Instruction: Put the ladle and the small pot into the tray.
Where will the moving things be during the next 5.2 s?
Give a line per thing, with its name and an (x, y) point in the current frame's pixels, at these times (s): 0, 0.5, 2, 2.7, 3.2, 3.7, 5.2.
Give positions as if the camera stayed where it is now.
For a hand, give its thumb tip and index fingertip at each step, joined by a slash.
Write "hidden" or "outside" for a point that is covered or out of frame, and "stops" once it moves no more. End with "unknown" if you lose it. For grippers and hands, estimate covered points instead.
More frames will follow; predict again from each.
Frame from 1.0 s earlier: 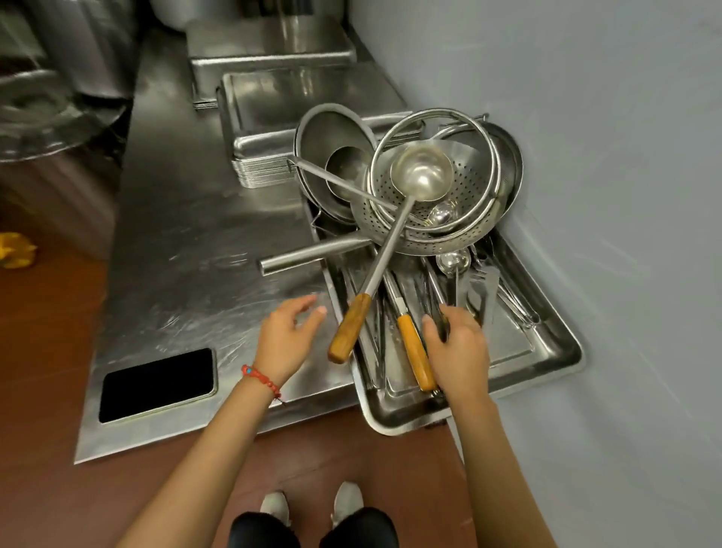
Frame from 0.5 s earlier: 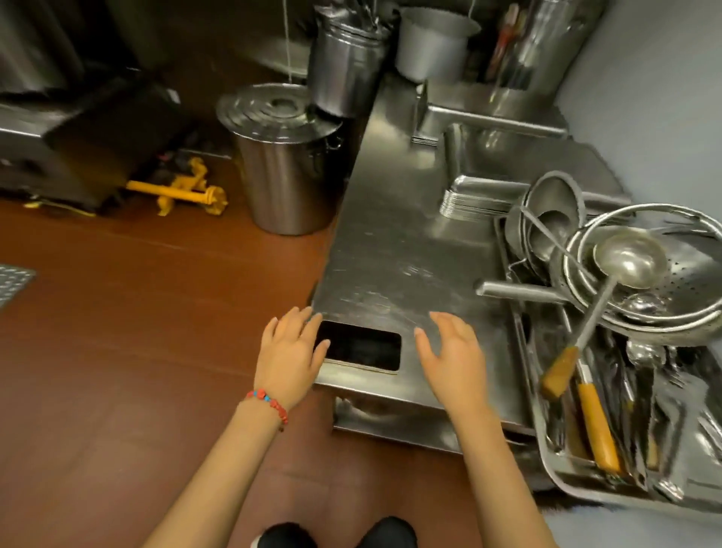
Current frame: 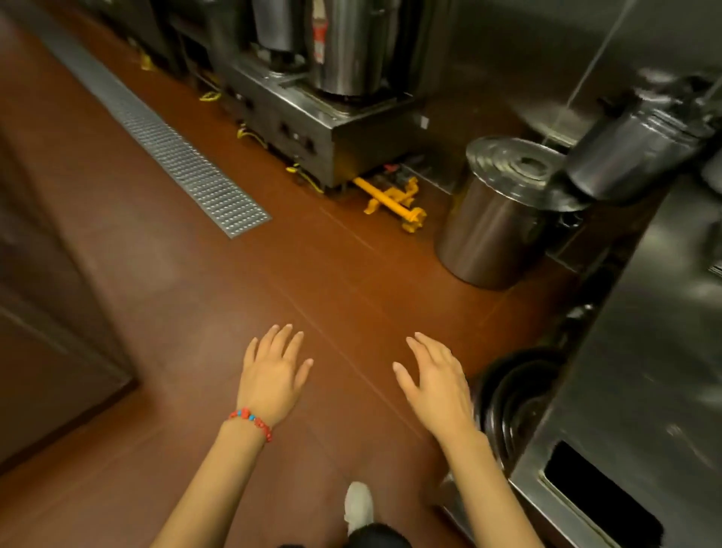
left hand: (306, 365)/(296, 343) (140, 291)/(120, 276) outside outside outside outside outside
right hand: (396, 358)/(407, 331) (212, 256)/(215, 238) outside outside outside outside outside

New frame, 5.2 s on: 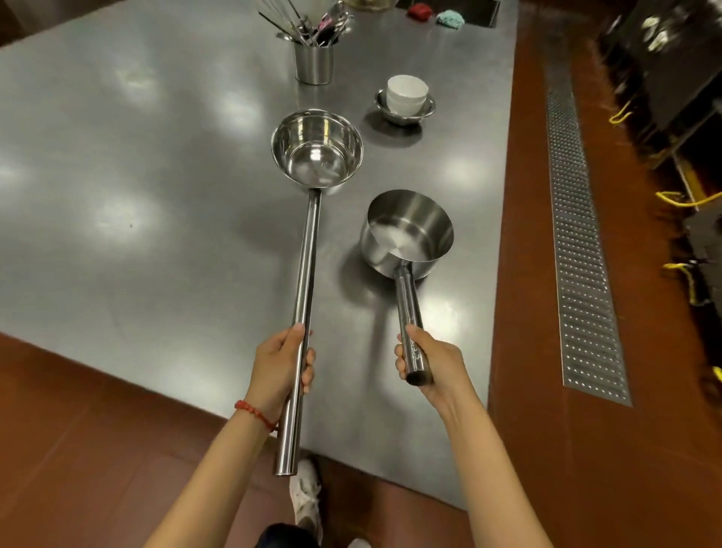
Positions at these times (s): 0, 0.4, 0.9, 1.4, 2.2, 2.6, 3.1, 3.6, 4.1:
long-handled steel ladle: (312, 218) (420, 266) (609, 401) outside hidden hidden hidden hidden hidden
small steel pot with handle: (406, 240) (527, 315) outside hidden hidden hidden hidden hidden hidden
left hand: (304, 321)/(315, 334) (396, 393)/(405, 412) (517, 507)/(503, 543) outside unknown
right hand: (402, 327)/(395, 339) (511, 461)/(499, 469) outside unknown

